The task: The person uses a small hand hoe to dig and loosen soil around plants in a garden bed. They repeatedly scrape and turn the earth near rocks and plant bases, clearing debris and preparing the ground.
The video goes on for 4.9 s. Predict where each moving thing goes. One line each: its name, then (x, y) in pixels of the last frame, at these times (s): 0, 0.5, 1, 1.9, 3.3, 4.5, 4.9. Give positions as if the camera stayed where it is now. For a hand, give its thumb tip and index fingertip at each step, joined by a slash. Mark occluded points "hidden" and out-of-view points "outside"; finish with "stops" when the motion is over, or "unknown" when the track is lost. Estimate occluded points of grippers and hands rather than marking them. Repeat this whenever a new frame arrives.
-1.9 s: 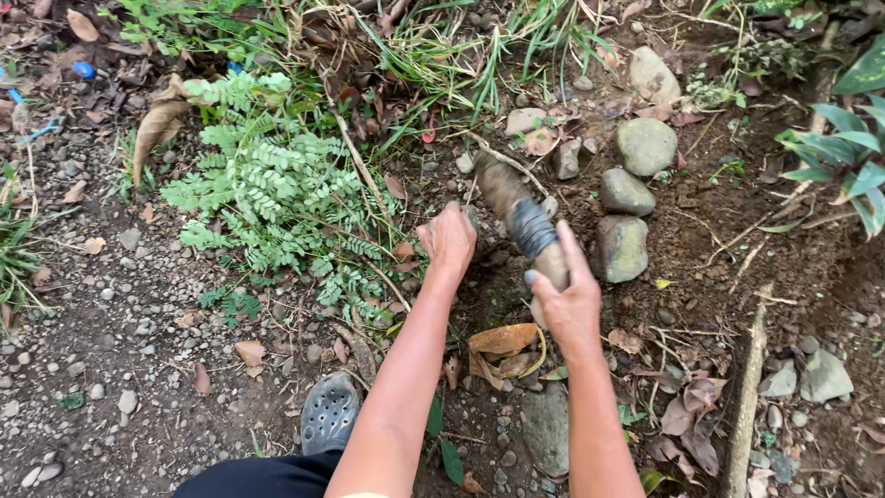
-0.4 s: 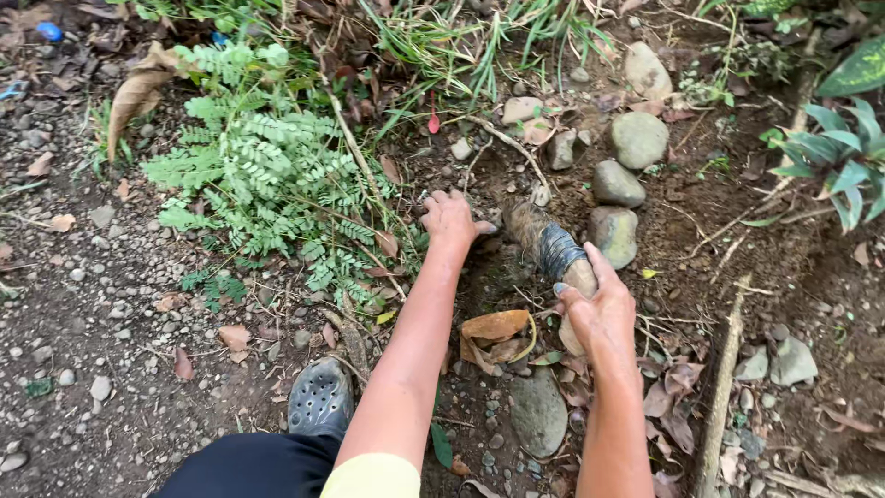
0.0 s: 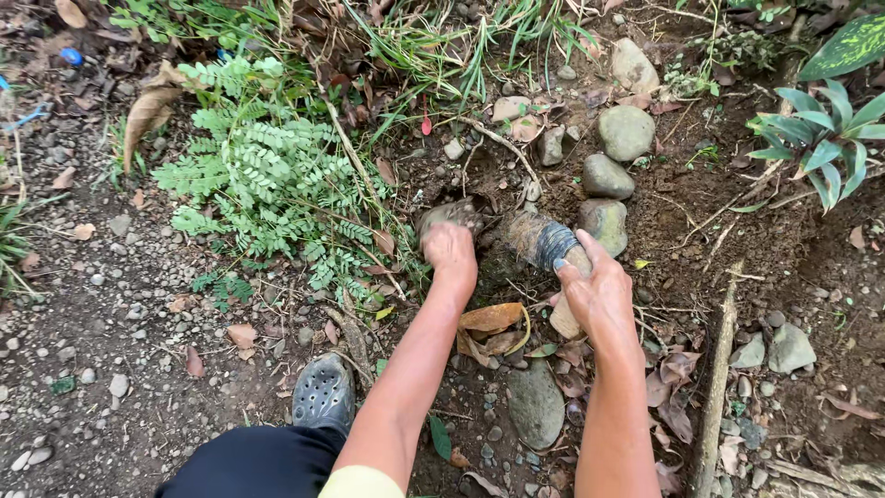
hand hoe with black-wrapped wooden handle: (555, 245) (600, 275) (722, 338) (808, 373) (818, 449) outside outside
round muddy gray rock: (449, 221) (461, 240) (465, 242) (615, 311) (611, 322) stops
bunch of dead brown leaves: (671, 394) (671, 394) (671, 394) (671, 394) (671, 394) (671, 394) outside
left hand: (451, 250)/(433, 226) (476, 266)/(442, 203) (482, 236)/(452, 214) (630, 321)/(584, 270) (642, 364)/(662, 355) (651, 424)/(652, 418) (576, 475)/(587, 485)
right hand: (565, 270)/(584, 232) (620, 305)/(634, 254) (738, 369)/(740, 313) (829, 406)/(830, 344) (847, 481)/(837, 425) outside outside

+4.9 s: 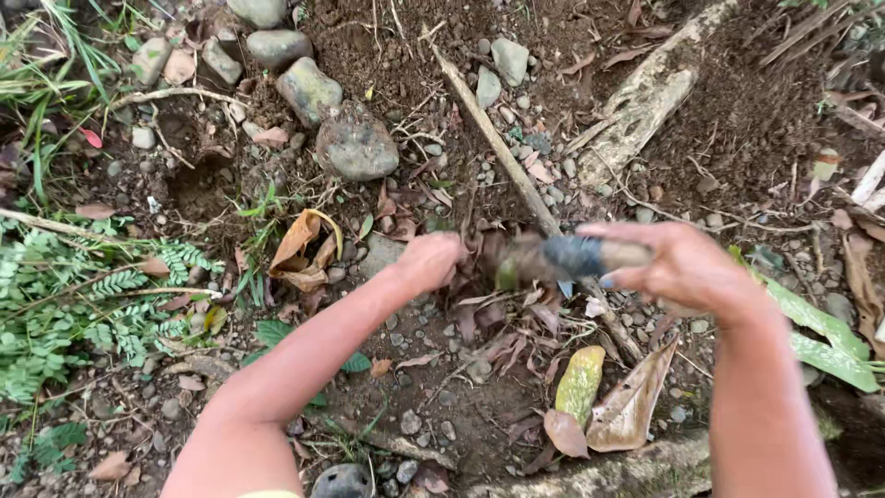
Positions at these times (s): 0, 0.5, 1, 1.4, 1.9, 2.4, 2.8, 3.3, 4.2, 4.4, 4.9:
hand hoe with black-wrapped wooden handle: (573, 256) (585, 257) (537, 194) (496, 183) (439, 207) (321, 178) (360, 210) (287, 258) (326, 297) (436, 223) (534, 261)
curled orange-brown leaf: (303, 248) (303, 248) (303, 248) (303, 248) (303, 248) (300, 280) (275, 297) (221, 372) stops
bunch of dead brown leaves: (484, 277) (509, 300) (503, 312) (503, 312) (503, 312) (503, 312) (503, 312) (503, 312) (503, 312) (503, 312) (503, 338)
left hand: (444, 262)/(458, 260) (505, 289)/(510, 283) (427, 195)/(436, 166) (397, 199)/(393, 173) (335, 202)/(335, 185) (289, 212)/(292, 209) (248, 244)/(251, 239) (248, 272)/(243, 263) (258, 289)/(261, 276) (353, 262)/(356, 243) (448, 313)/(455, 308)
right hand: (609, 278)/(583, 222) (627, 270)/(588, 226) (555, 229)/(550, 174) (499, 210)/(498, 156) (445, 231)/(437, 176) (338, 217)/(326, 160) (384, 235)/(370, 185) (310, 279)/(291, 230) (359, 312)/(337, 269) (482, 243)/(460, 185) (581, 276)/(557, 233)

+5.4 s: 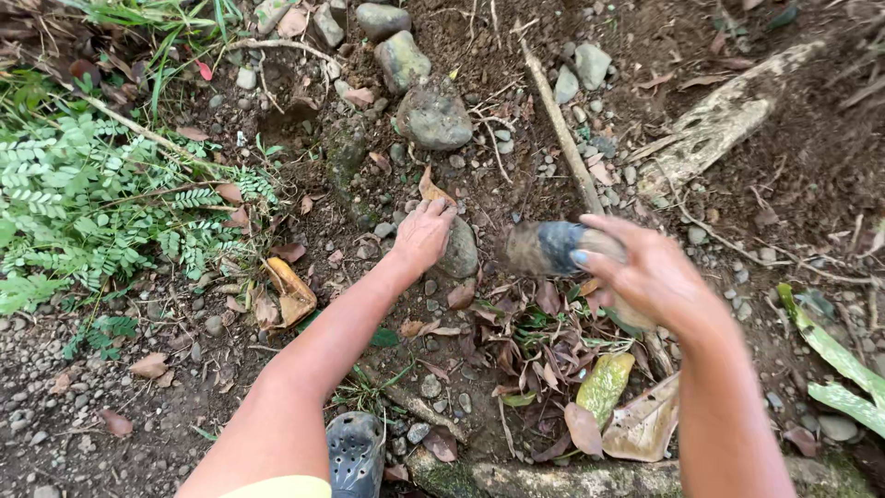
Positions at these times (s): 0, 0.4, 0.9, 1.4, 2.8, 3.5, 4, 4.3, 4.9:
hand hoe with black-wrapped wooden handle: (561, 248) (550, 242) (570, 250) (553, 250) (580, 275) (552, 268) (534, 262) (536, 263) (551, 247)
left hand: (445, 229)/(453, 209) (457, 220)/(456, 217) (447, 228)/(450, 225) (460, 225)/(464, 220) (469, 234)/(471, 235) (463, 266)/(462, 256) (461, 233)/(452, 214) (474, 218)/(449, 189) (453, 244)/(447, 208)
right hand: (581, 258)/(587, 222) (578, 262)/(574, 230) (600, 259)/(598, 233) (585, 263)/(576, 228) (616, 275)/(600, 262) (582, 269)/(572, 249) (555, 284)/(552, 238) (554, 299)/(552, 245) (581, 266)/(573, 222)

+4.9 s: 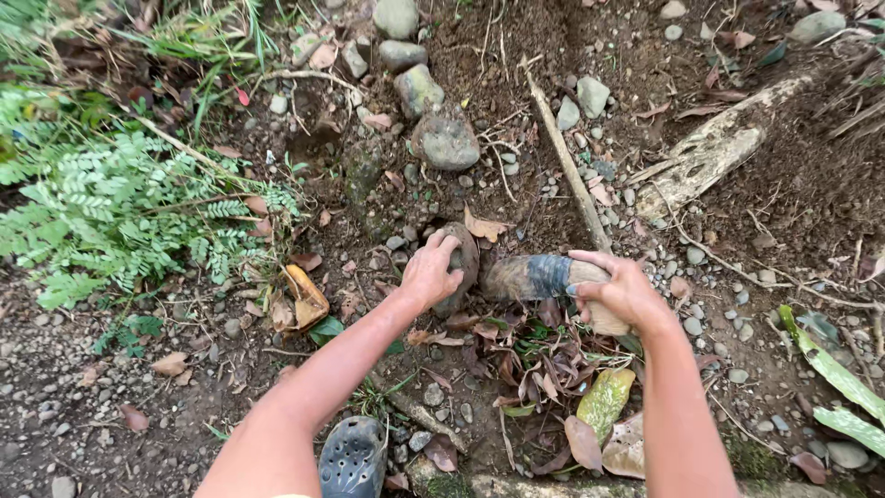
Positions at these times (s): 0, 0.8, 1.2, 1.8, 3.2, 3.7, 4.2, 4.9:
hand hoe with black-wrapped wooden handle: (550, 275) (540, 289) (524, 279) (586, 221) (556, 312) (638, 343) (702, 337) (718, 333)
flat oval gray rock: (458, 266) (469, 267) (464, 266) (492, 214) stops
bunch of dead brown leaves: (536, 362) (536, 362) (536, 362) (536, 362) (536, 362) (549, 406) (517, 418) (517, 418)
left hand: (459, 275)/(455, 242) (483, 276)/(455, 228) (484, 262)/(433, 225) (514, 215)/(451, 190) (452, 319)/(441, 277) (572, 404)/(551, 313) (578, 334)/(580, 324) (608, 289)/(619, 276)
right hand: (579, 292)/(571, 253) (558, 314)/(556, 288) (546, 315)/(547, 271) (604, 262)/(616, 212) (582, 338)/(590, 291) (668, 378)/(659, 322) (735, 385)/(722, 324) (755, 377)/(749, 319)

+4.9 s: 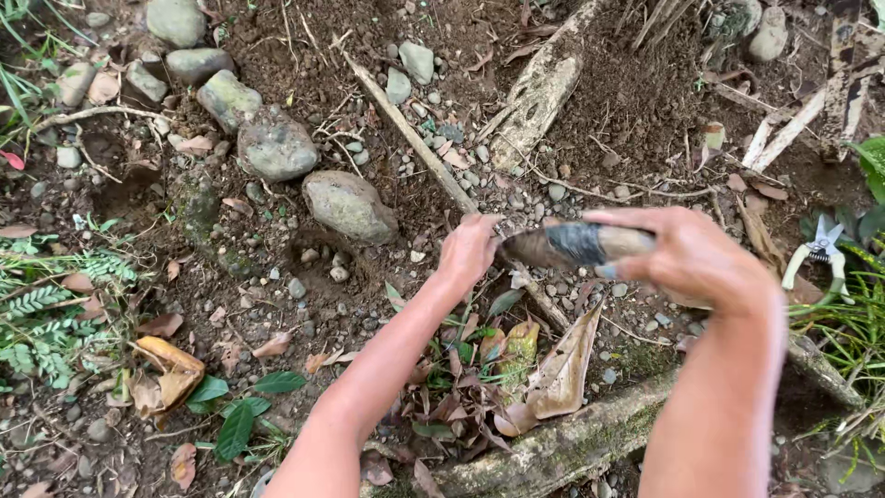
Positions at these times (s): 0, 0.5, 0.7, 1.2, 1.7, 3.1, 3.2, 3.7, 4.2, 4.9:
hand hoe with black-wrapped wooden handle: (575, 245) (614, 179) (630, 157) (642, 181) (687, 152) outside outside outside outside outside
left hand: (488, 239)/(494, 223) (519, 198)/(532, 181) (532, 217)/(548, 196) (555, 213)/(560, 191) (517, 193)/(500, 193) outside outside outside outside outside
right hand: (612, 271)/(594, 223) (656, 209)/(633, 173) (674, 176)/(635, 143) (664, 216)/(640, 173) (717, 187)/(694, 139) outside outside outside outside outside

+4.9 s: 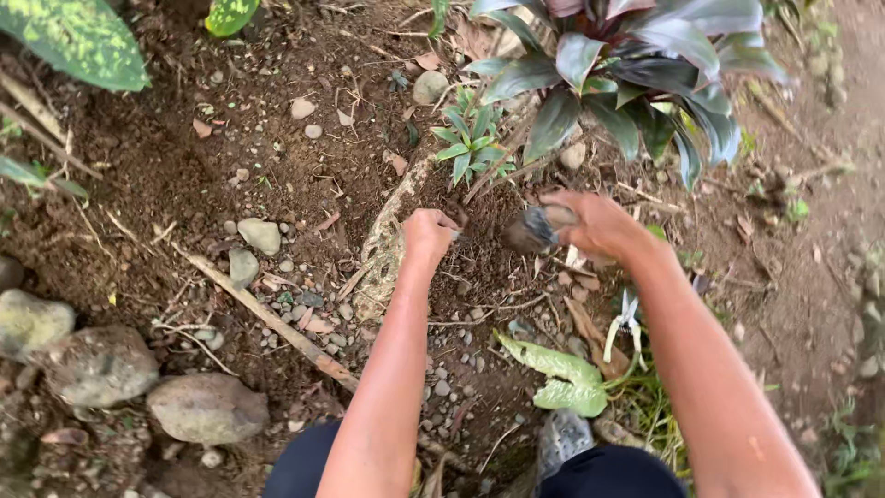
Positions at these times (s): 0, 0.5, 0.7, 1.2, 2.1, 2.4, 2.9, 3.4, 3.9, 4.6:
hand hoe with black-wrapped wooden handle: (539, 224) (607, 185) (685, 165) (734, 202) (607, 215) (644, 200) (615, 224) (605, 214) (600, 225) (613, 222)
rusty white metal frame: (575, 257) (575, 257) (603, 210) (653, 297) (663, 266) stops
left hand: (456, 234)/(452, 228) (480, 228)/(483, 223) (494, 226)/(496, 221) (500, 223)/(511, 217) (518, 228)/(520, 225) (520, 233)/(523, 227) (518, 227)/(520, 227) (518, 225)/(522, 219) (518, 236)/(521, 231) (516, 235)/(521, 226)
right hand: (558, 241)/(543, 200) (615, 211)/(621, 176) (685, 202)/(708, 160) (748, 248)/(774, 210) (629, 230)/(621, 207) (655, 220)/(647, 186) (641, 225)/(631, 212) (624, 224)/(616, 195) (622, 235)/(616, 214) (635, 228)/(627, 208)

